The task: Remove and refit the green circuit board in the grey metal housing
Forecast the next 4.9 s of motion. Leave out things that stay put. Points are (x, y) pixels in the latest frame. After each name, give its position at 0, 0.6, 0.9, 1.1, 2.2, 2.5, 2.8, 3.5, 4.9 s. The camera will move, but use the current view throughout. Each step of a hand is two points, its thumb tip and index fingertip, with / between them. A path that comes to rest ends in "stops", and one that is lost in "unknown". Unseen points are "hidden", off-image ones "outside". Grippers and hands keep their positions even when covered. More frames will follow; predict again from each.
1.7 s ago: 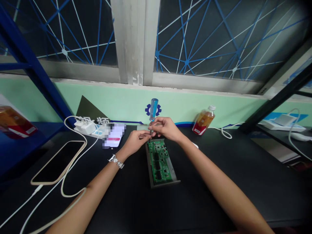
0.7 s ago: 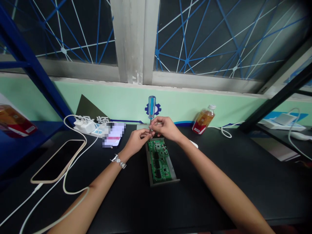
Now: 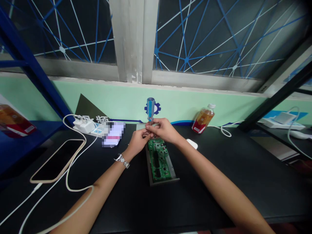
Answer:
blue-handled screwdriver: (151, 116) (152, 115) (153, 115) (167, 112) (179, 137) (178, 138) (178, 138) (187, 134) (184, 134)
left hand: (153, 135)/(153, 137) (151, 135)/(151, 135) (150, 135)/(151, 134) (146, 140)/(147, 137) (148, 148)/(149, 149) (149, 148)/(150, 146) (148, 148)/(149, 149) (137, 141)/(139, 141) (129, 144)/(132, 145)
right hand: (147, 128)/(147, 129) (150, 128)/(149, 127) (150, 126)/(149, 129) (160, 121)/(159, 124) (168, 139)/(176, 139) (168, 139)/(175, 139) (168, 139)/(175, 139) (175, 132)/(179, 136) (172, 135)/(176, 136)

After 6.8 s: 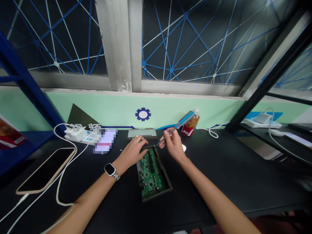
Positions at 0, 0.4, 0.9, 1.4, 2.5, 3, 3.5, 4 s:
blue-handled screwdriver: (176, 127) (150, 118) (147, 119) (148, 120) stops
grey metal housing with green circuit board: (152, 172) (148, 166) stops
left hand: (147, 148)/(148, 147) (140, 144)/(143, 145) (140, 144)/(142, 145) (140, 145)/(142, 146) (140, 145)/(142, 145) (147, 141)/(150, 140) stops
right hand: (165, 132)/(166, 133) (146, 128)/(146, 131) (143, 128)/(144, 131) (144, 129)/(145, 132) (144, 131)/(144, 133) (144, 132)/(142, 132) (143, 123)/(151, 126) (143, 124)/(147, 124)

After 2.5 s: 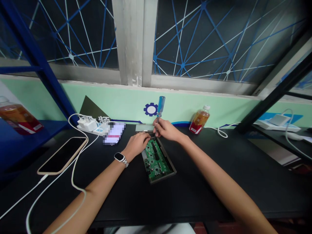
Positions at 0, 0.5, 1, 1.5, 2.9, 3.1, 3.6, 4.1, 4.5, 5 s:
left hand: (149, 139)/(151, 139) (156, 135)/(159, 135) (158, 134)/(160, 135) (157, 135)/(160, 134) (158, 134)/(158, 134) (157, 135)/(158, 135) (159, 135)/(160, 135) (158, 134)/(159, 134) (159, 134)/(160, 135) (158, 134)/(158, 134)
right hand: (154, 124)/(155, 127) (155, 125)/(152, 125) (155, 116)/(162, 120) (155, 117)/(158, 118) (157, 129)/(155, 129) (154, 130)/(152, 128) (155, 127)/(157, 127) (155, 128)/(154, 128) (154, 127)/(157, 128) (156, 128)/(153, 127)

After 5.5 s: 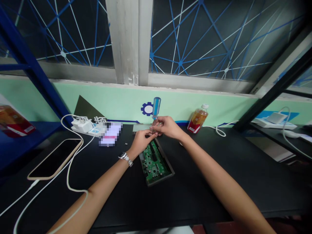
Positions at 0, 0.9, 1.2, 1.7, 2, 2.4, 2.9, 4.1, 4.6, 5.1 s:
blue-handled screwdriver: (155, 116) (154, 116) (154, 116) (166, 114) (177, 134) (177, 135) stops
left hand: (157, 135)/(157, 136) (157, 135)/(156, 137) (154, 136)/(154, 136) (150, 138)/(151, 135) (145, 146)/(146, 144) (146, 146)/(147, 147) (147, 146)/(149, 147) (125, 142)/(125, 144) (127, 144)/(129, 141) (127, 144)/(129, 144)
right hand: (151, 128)/(154, 128) (152, 130)/(154, 130) (153, 129)/(151, 128) (158, 124)/(157, 127) (167, 136)/(170, 136) (168, 137)/(171, 137) (168, 136)/(172, 138) (170, 133)/(172, 138) (168, 135)/(170, 140) (168, 135)/(170, 140)

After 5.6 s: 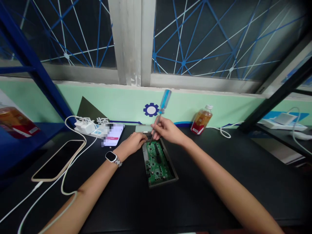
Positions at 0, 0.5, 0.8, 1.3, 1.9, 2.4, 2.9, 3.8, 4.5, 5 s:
blue-handled screwdriver: (161, 113) (151, 116) stops
left hand: (146, 141)/(147, 143) (149, 139)/(152, 139) (149, 140)/(152, 139) (149, 140)/(151, 140) (150, 140)/(151, 139) (146, 141)/(151, 141) (146, 141)/(151, 141) (150, 138)/(153, 138) (147, 141)/(152, 142) (150, 138)/(154, 134)
right hand: (152, 126)/(155, 128) (147, 129)/(149, 131) (147, 129)/(149, 132) (145, 127)/(151, 127) (147, 118)/(156, 122) (147, 119)/(154, 122) (148, 120)/(151, 120) (147, 119)/(154, 122) (148, 119)/(151, 121) (150, 120)/(148, 120)

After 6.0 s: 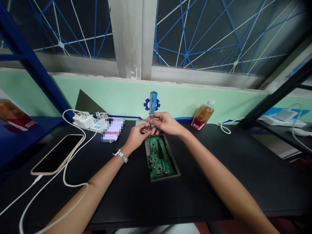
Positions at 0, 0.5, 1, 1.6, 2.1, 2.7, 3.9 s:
blue-handled screwdriver: (152, 112) (153, 112) (151, 112) (152, 112) (151, 113) (151, 111) (179, 129)
left hand: (152, 131)/(152, 130) (154, 133)/(154, 132) (151, 132)/(152, 130) (152, 132)/(153, 131) (153, 132)/(153, 133) (150, 132)/(151, 130) (148, 143)/(149, 141)
right hand: (148, 123)/(146, 122) (149, 123)/(151, 121) (147, 126)/(145, 123) (149, 124)/(152, 123) (145, 126)/(144, 123) (149, 124)/(147, 123) (169, 132)/(175, 131)

